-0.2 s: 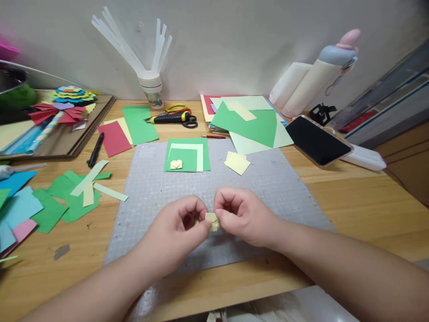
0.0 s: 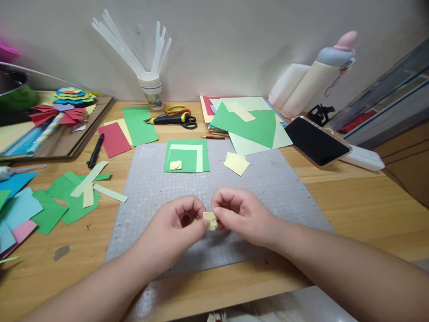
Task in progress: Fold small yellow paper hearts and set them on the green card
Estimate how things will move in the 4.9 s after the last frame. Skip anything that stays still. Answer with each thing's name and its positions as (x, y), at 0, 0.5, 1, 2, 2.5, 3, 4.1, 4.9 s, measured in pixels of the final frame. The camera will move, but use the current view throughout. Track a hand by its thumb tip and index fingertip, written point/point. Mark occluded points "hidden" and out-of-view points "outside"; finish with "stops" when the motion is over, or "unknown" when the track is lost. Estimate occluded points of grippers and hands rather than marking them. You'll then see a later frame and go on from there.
folded yellow paper heart: (210, 220) (212, 227) (211, 214) (208, 203) (207, 211) (206, 201) (205, 212) (208, 198)
left hand: (212, 217)/(205, 224) (215, 225)/(208, 231) (213, 213)/(206, 220) (207, 202)/(202, 207) (204, 207)/(197, 217) (201, 200)/(196, 209) (204, 210)/(201, 218) (199, 194)/(200, 204)
right hand: (212, 212)/(217, 216) (211, 222)/(214, 225) (212, 196)/(210, 205) (207, 203)/(215, 208) (210, 213)/(218, 220) (205, 206)/(207, 204) (213, 194)/(211, 211) (207, 199)/(217, 209)

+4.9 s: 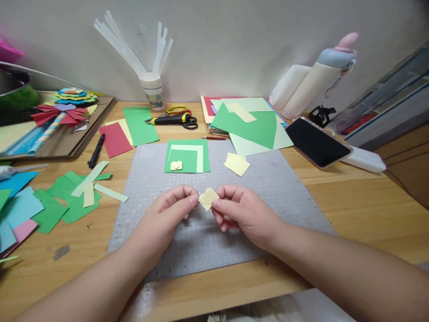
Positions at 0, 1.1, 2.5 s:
folded yellow paper heart: (208, 199) (210, 206) (162, 171)
left hand: (200, 195)/(200, 205) (206, 203)/(198, 214) (156, 168)/(155, 176)
right hand: (207, 200)/(217, 209) (204, 212)/(219, 217) (237, 161)/(242, 157)

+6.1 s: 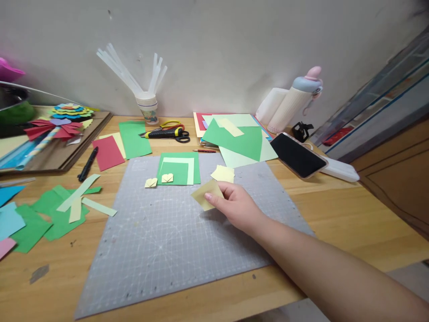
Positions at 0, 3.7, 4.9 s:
small yellow paper square: (208, 194) (199, 207) (187, 212)
right hand: (206, 195)/(203, 200) (196, 208)/(198, 211) (186, 213)/(189, 213)

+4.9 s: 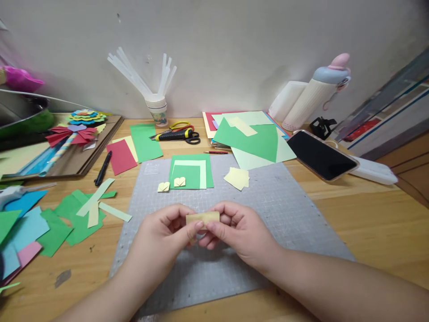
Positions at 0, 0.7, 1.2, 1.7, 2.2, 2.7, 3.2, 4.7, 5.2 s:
small yellow paper square: (202, 220) (203, 223) (205, 220) (205, 220) (205, 220) (204, 229) (208, 239) (207, 227) (207, 225)
left hand: (206, 223)/(199, 227) (206, 222)/(198, 233) (205, 216)/(197, 229) (205, 216)/(199, 227) (205, 216)/(197, 227) (203, 221)/(199, 230) (214, 233)/(206, 236) (210, 226)/(204, 238) (207, 222)/(206, 249)
right hand: (203, 223)/(204, 221) (203, 221)/(206, 228) (205, 217)/(208, 226) (206, 217)/(211, 225) (207, 217)/(212, 225) (201, 228)/(211, 237) (209, 237)/(219, 246) (210, 223)/(218, 235) (210, 222)/(217, 236)

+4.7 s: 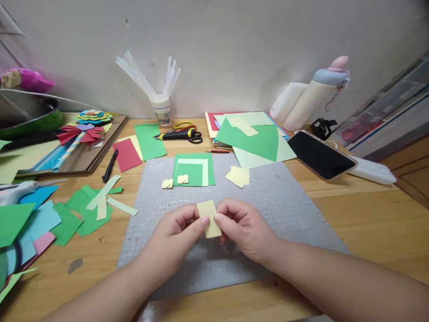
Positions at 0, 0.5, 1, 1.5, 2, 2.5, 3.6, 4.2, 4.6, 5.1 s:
small yellow paper square: (209, 219) (209, 218) (212, 209) (209, 216) (210, 215) (207, 215) (209, 221) (209, 209) (206, 213) (207, 215)
left hand: (212, 218)/(207, 229) (209, 214)/(208, 239) (207, 214)/(198, 232) (204, 216)/(196, 236) (206, 215)/(203, 237) (207, 212)/(204, 239) (199, 213)/(203, 204) (204, 213)/(197, 221) (202, 213)/(188, 219) (205, 212)/(189, 215)
right hand: (212, 215)/(220, 227) (212, 214)/(218, 228) (215, 205)/(221, 219) (211, 213)/(217, 226) (212, 213)/(219, 227) (208, 217)/(215, 226) (208, 214)/(216, 219) (210, 207)/(205, 213) (208, 220)/(203, 216) (208, 214)/(206, 220)

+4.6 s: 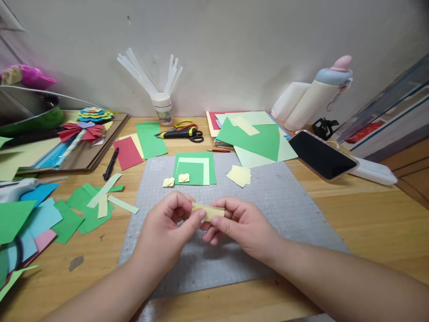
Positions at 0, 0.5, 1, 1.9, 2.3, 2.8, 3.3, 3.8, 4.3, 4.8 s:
small yellow paper square: (208, 212) (209, 214) (208, 213) (209, 213) (210, 214) (210, 214) (209, 213) (208, 232) (208, 254) (210, 220)
left hand: (204, 212)/(190, 217) (207, 211)/(192, 214) (209, 209)/(203, 214) (207, 208)/(203, 216) (207, 209)/(202, 217) (208, 209)/(202, 217) (208, 209)/(201, 217) (212, 221)/(206, 229) (211, 247)/(210, 252) (219, 225)/(207, 228)
right hand: (210, 219)/(205, 215) (210, 213)/(208, 219) (209, 212)/(212, 218) (210, 209)/(213, 217) (211, 211)/(214, 219) (210, 210)/(214, 218) (211, 210)/(214, 218) (205, 228)/(215, 233) (213, 256)/(221, 257) (212, 219)/(221, 227)

